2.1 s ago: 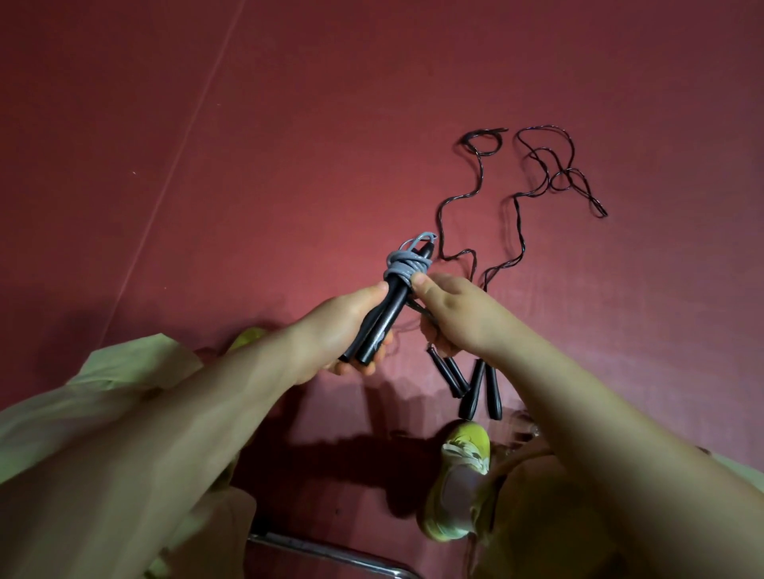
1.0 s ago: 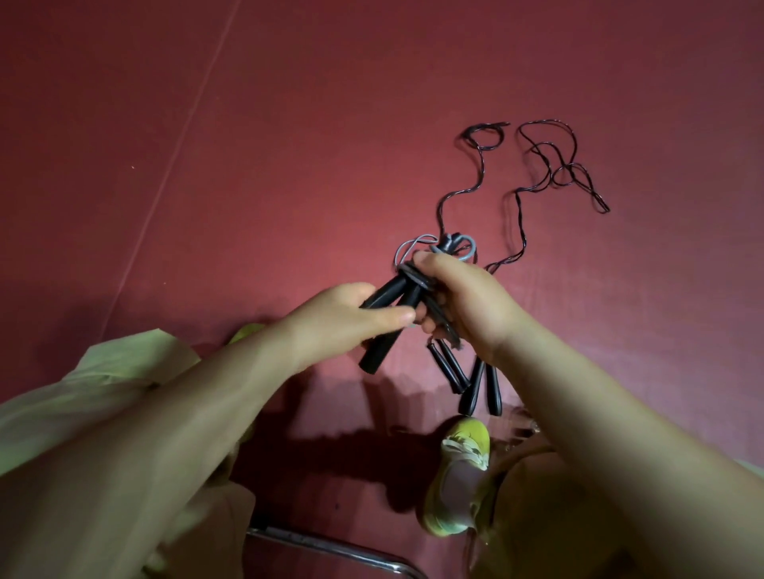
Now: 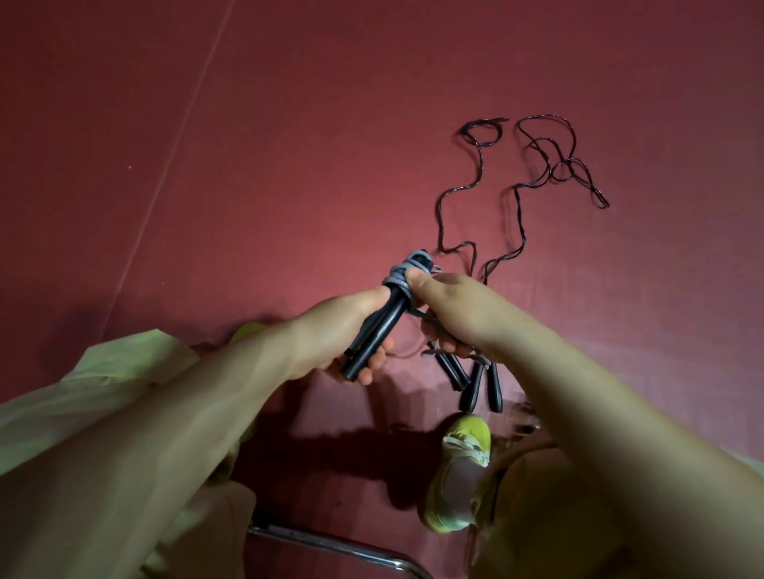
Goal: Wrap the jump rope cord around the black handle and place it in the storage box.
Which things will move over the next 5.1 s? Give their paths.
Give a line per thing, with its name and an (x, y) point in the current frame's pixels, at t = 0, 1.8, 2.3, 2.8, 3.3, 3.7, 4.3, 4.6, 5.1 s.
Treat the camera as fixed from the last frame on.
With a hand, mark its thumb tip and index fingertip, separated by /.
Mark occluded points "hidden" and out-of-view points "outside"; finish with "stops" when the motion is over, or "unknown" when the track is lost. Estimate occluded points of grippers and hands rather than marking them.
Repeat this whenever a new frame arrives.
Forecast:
gray jump rope with black handles: (395, 298) (399, 286) (401, 278) (417, 256) (416, 257) (405, 275) (401, 264) (402, 273) (421, 244)
left hand: (389, 287)/(393, 347) (392, 280)/(405, 333) (406, 290)/(377, 309) (380, 246)/(431, 341) (378, 254)/(410, 330) (383, 267)/(391, 341) (397, 277)/(372, 315) (395, 292)/(367, 304) (369, 231)/(435, 322)
right hand: (406, 264)/(409, 309) (416, 252)/(424, 295) (398, 254)/(403, 301) (421, 233)/(407, 275) (424, 239)/(402, 273) (417, 251)/(412, 316) (409, 253)/(428, 305) (402, 257)/(434, 296) (427, 239)/(429, 278)

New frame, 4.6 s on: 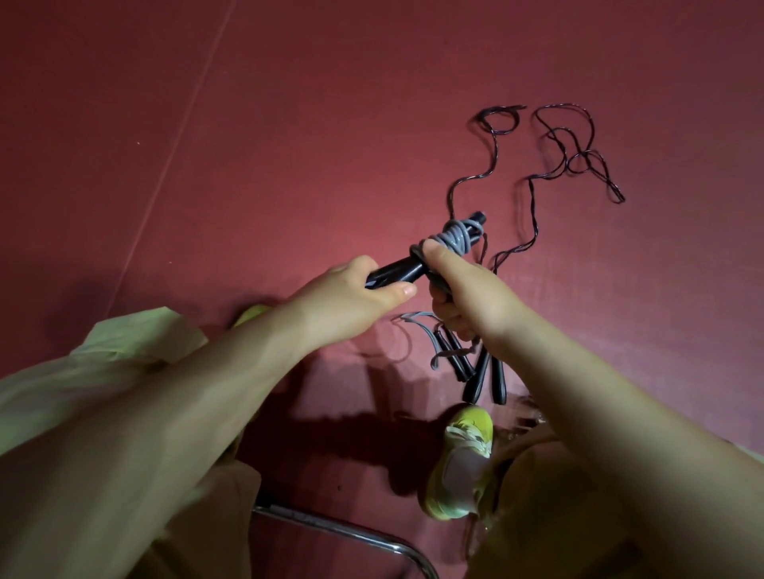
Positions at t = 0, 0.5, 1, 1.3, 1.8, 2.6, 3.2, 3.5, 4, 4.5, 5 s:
gray jump rope with black handles: (418, 259) (442, 229) (420, 243) (422, 248) (413, 265) (422, 240) (419, 244) (418, 266) (419, 277) (415, 271) (428, 249)
left hand: (410, 278)/(381, 289) (389, 213)/(453, 310) (399, 234)/(421, 305) (406, 246)/(420, 308) (411, 274)/(378, 306) (401, 232)/(426, 310) (396, 233)/(412, 307) (405, 260)/(404, 322) (405, 283)/(403, 304) (419, 310)/(389, 289) (397, 236)/(442, 318)
right hand: (419, 242)/(451, 284) (449, 224)/(448, 265) (427, 229)/(430, 283) (425, 238)/(432, 293) (407, 244)/(419, 295) (429, 226)/(396, 272) (430, 232)/(429, 285) (421, 252)/(416, 311) (411, 252)/(416, 317) (411, 247)/(407, 296) (429, 242)/(410, 284)

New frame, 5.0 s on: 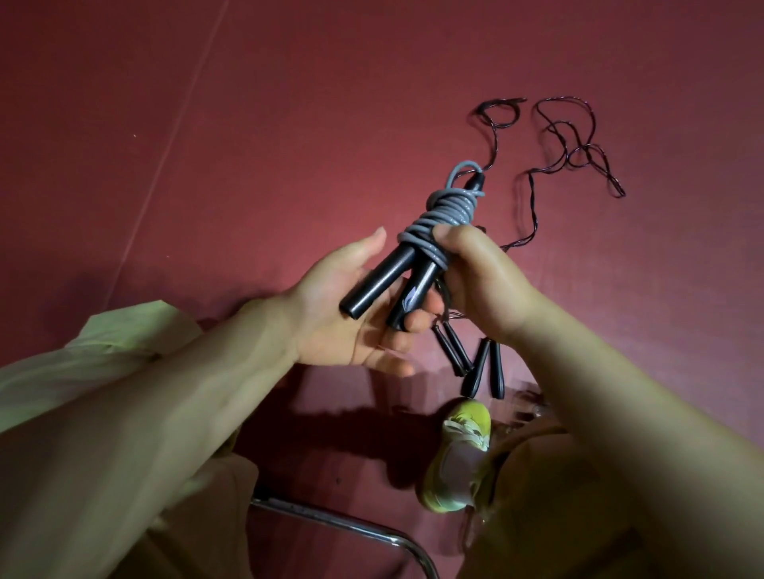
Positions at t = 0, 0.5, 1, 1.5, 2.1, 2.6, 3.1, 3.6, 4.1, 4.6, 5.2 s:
gray jump rope with black handles: (425, 240) (414, 243) (421, 260) (517, 229) (578, 244) (519, 248) (519, 258) (499, 261) (500, 264) (505, 260) (483, 251)
left hand: (393, 227)/(438, 309) (396, 233)/(414, 303) (417, 262)/(392, 302) (481, 242)/(481, 319) (530, 234)/(565, 339) (488, 229)/(501, 310) (501, 260)/(493, 300) (485, 275)/(465, 286) (502, 311)/(460, 286) (480, 236)/(506, 334) (462, 229)/(464, 303)
right hand: (426, 234)/(406, 276) (417, 233)/(425, 283) (423, 238)/(418, 307) (529, 210)/(481, 258) (593, 220)/(520, 266) (539, 227)/(512, 297) (530, 217)/(505, 293) (507, 238)/(494, 290) (504, 253)/(503, 270) (500, 259)/(501, 287) (487, 251)/(505, 300)

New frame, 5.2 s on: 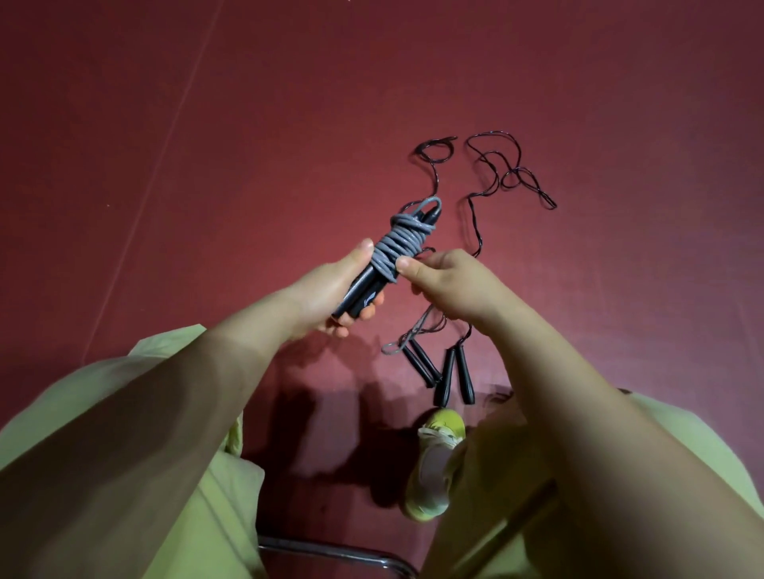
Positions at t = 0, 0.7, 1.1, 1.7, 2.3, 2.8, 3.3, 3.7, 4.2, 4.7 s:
gray jump rope with black handles: (390, 254) (393, 273) (401, 261) (391, 264) (390, 276) (402, 278) (388, 266) (392, 269) (383, 272) (387, 274)
left hand: (370, 238)/(384, 300) (410, 293)/(374, 300) (373, 236)/(428, 322) (370, 242)/(387, 311) (391, 280)/(367, 292) (410, 285)/(398, 305) (372, 238)/(403, 313) (378, 241)/(393, 313) (368, 255)/(382, 304) (378, 263)/(376, 294)
right hand: (394, 254)/(416, 292) (392, 254)/(405, 283) (406, 247)/(391, 277) (399, 246)/(407, 295) (398, 246)/(397, 296) (406, 258)/(423, 277) (396, 238)/(405, 273) (405, 237)/(411, 275) (400, 246)/(395, 294) (400, 239)/(395, 294)

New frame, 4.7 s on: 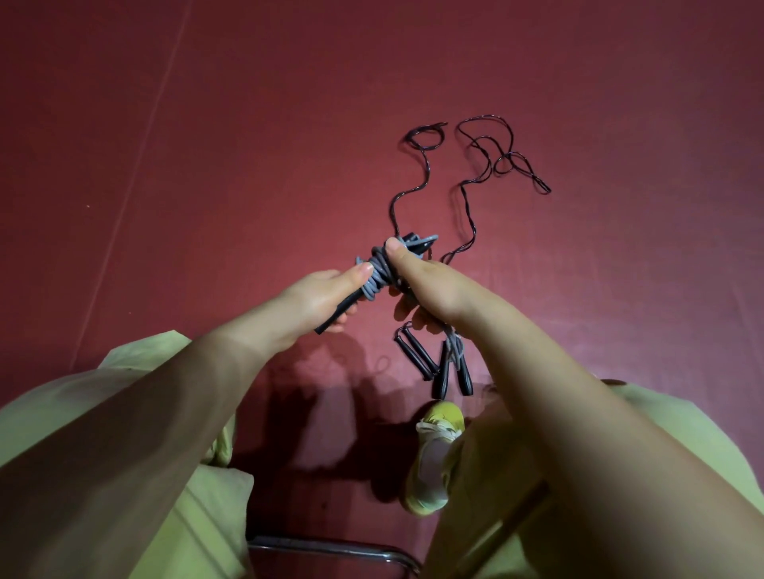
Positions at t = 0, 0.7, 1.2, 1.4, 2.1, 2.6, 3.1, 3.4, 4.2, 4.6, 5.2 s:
gray jump rope with black handles: (377, 272) (364, 270) (350, 270) (353, 266) (356, 293) (366, 278) (357, 288) (365, 280) (355, 286) (350, 289) (340, 271)
left hand: (368, 261)/(367, 293) (374, 288)/(345, 295) (326, 232)/(381, 308) (335, 228)/(369, 301) (370, 295)/(344, 311) (361, 277)/(374, 304) (365, 304)/(337, 316) (332, 239)/(383, 314) (353, 254)/(364, 309) (354, 263)/(359, 266) (341, 248)/(352, 257)
right hand: (389, 235)/(386, 292) (373, 250)/(377, 279) (354, 237)/(368, 273) (364, 230)/(371, 276) (361, 259)/(375, 306) (366, 248)/(370, 270) (365, 261)/(371, 297) (381, 252)/(371, 270) (370, 243)/(367, 292) (382, 224)/(342, 292) (391, 286)/(390, 290)

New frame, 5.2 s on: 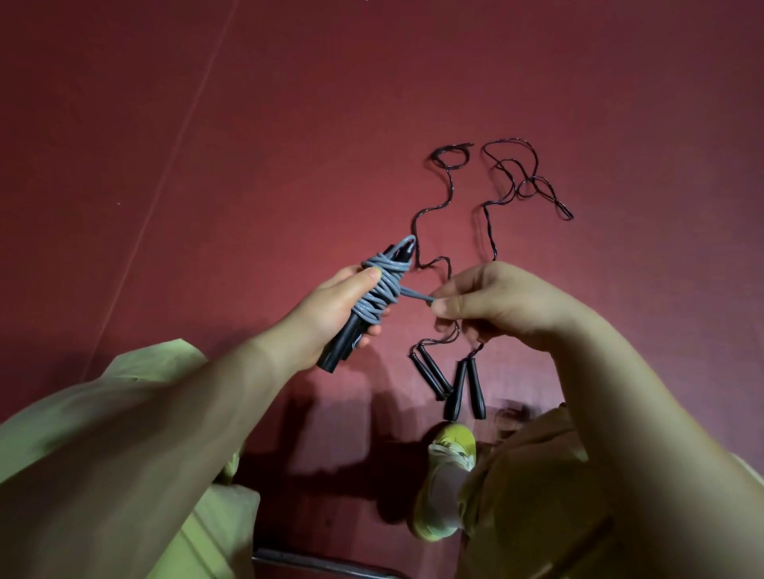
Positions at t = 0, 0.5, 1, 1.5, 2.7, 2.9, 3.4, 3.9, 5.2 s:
gray jump rope with black handles: (378, 291) (375, 287) (366, 285) (379, 304) (386, 302) (389, 310) (389, 314) (391, 318) (403, 322)
left hand: (379, 268)/(389, 278) (372, 261)/(395, 292) (370, 262)/(384, 284) (399, 297)/(400, 292) (398, 311)/(391, 255) (409, 325)/(408, 260) (408, 328)/(411, 267) (411, 338)/(429, 269) (403, 326)/(420, 276)
right hand: (429, 310)/(428, 314) (440, 323)/(442, 310) (439, 266)/(448, 282) (434, 266)/(413, 266) (416, 273)/(427, 267) (413, 282)/(411, 277) (413, 285)/(411, 285) (411, 276)/(415, 285) (439, 244)/(429, 275)

